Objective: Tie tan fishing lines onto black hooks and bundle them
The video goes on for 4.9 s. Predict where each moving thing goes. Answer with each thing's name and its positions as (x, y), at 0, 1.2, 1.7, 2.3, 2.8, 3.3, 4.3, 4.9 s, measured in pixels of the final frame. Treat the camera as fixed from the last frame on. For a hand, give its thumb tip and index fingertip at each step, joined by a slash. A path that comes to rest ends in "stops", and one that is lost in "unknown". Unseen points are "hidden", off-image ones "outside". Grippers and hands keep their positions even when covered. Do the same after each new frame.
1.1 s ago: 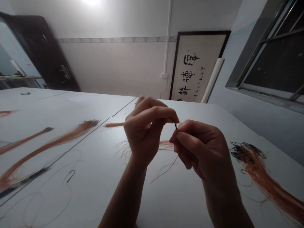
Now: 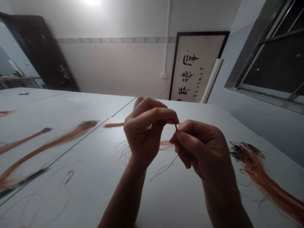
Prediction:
black hook with tan line: (176, 128) (178, 129) (178, 130) (178, 130) (179, 130) (179, 130) (174, 135) (185, 123)
left hand: (168, 110)/(177, 124) (173, 112)/(181, 127) (171, 111)/(179, 126) (170, 113)/(180, 126) (169, 114)/(180, 127) (169, 111)/(180, 127) (172, 128)/(180, 120) (187, 145)/(185, 112)
right hand: (175, 136)/(174, 142) (175, 138)/(177, 147) (176, 138)/(181, 149) (177, 138)/(178, 145) (177, 138)/(177, 146) (178, 138)/(178, 145) (174, 134)/(175, 133) (186, 125)/(188, 125)

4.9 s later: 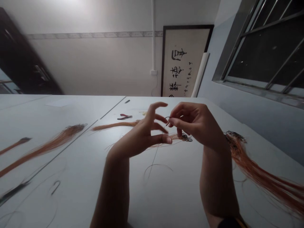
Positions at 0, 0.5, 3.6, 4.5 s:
black hook with tan line: (168, 120) (184, 130) hidden hidden
black hook with tan line: hidden hidden (270, 105) (158, 125)
left hand: (172, 142)/(168, 109) (133, 132)/(131, 132) unknown
right hand: (169, 123)/(171, 122) (181, 123)/(181, 124) (270, 113)/(282, 111) (155, 126)/(161, 125)

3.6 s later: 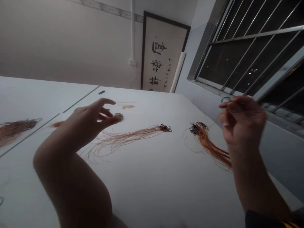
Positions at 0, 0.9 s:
black hook with tan line: (225, 101) (147, 116)
right hand: (225, 106)/(231, 105) (146, 116)/(151, 116)

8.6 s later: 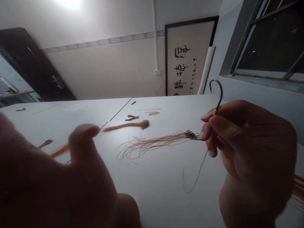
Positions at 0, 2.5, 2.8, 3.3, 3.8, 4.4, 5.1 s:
black hook with tan line: (220, 101) (159, 124) (154, 124) (154, 131) (155, 133) (157, 135) (156, 135)
right hand: (206, 117)/(207, 121) (158, 127)/(161, 132) (154, 131)/(157, 134) (157, 137)/(151, 138) (155, 144)/(155, 149) (159, 144)/(157, 154) (158, 146)/(159, 146)

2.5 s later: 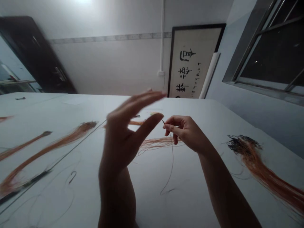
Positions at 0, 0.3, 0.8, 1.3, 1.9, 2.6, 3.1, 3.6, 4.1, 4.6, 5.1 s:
black hook with tan line: (164, 123) (160, 122) (161, 129) (163, 131) (165, 133) (164, 133) (164, 134) (165, 131) (166, 132) (170, 130) (170, 128)
left hand: (161, 117)/(164, 96) (159, 117)/(162, 114) (158, 118)/(161, 125) (160, 118)/(162, 127) (163, 119)/(164, 128) (163, 122)/(165, 129) (162, 122)/(163, 130) (163, 119)/(163, 128) (163, 118)/(163, 128) (169, 124)/(169, 123) (167, 117)/(168, 120)
right hand: (163, 126)/(166, 131) (160, 128)/(162, 133) (165, 135)/(157, 136) (163, 141)/(162, 146) (166, 142)/(164, 152) (165, 144)/(166, 145) (165, 142)/(166, 149) (166, 137)/(163, 147) (167, 136)/(164, 149) (173, 136)/(173, 149) (173, 134)/(169, 145)

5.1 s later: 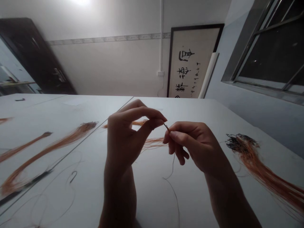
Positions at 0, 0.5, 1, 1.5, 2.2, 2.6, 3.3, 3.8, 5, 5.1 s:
black hook with tan line: (167, 127) (167, 132) (166, 132) (167, 133) (168, 130) (166, 132) (165, 134) (164, 132) (162, 136) (163, 137)
left hand: (163, 117)/(164, 120) (163, 120)/(166, 129) (163, 121)/(164, 128) (163, 121)/(165, 129) (165, 124)/(167, 122) (163, 122)/(164, 128) (161, 121)/(165, 131) (161, 120)/(164, 129) (162, 127)/(162, 131) (162, 126)/(162, 130)
right hand: (170, 133)/(166, 144) (169, 138)/(166, 148) (170, 141)/(165, 152) (170, 141)/(165, 151) (173, 139)/(171, 151) (169, 140)/(168, 153) (167, 141)/(165, 153) (168, 141)/(165, 152) (168, 137)/(163, 147) (170, 134)/(165, 139)

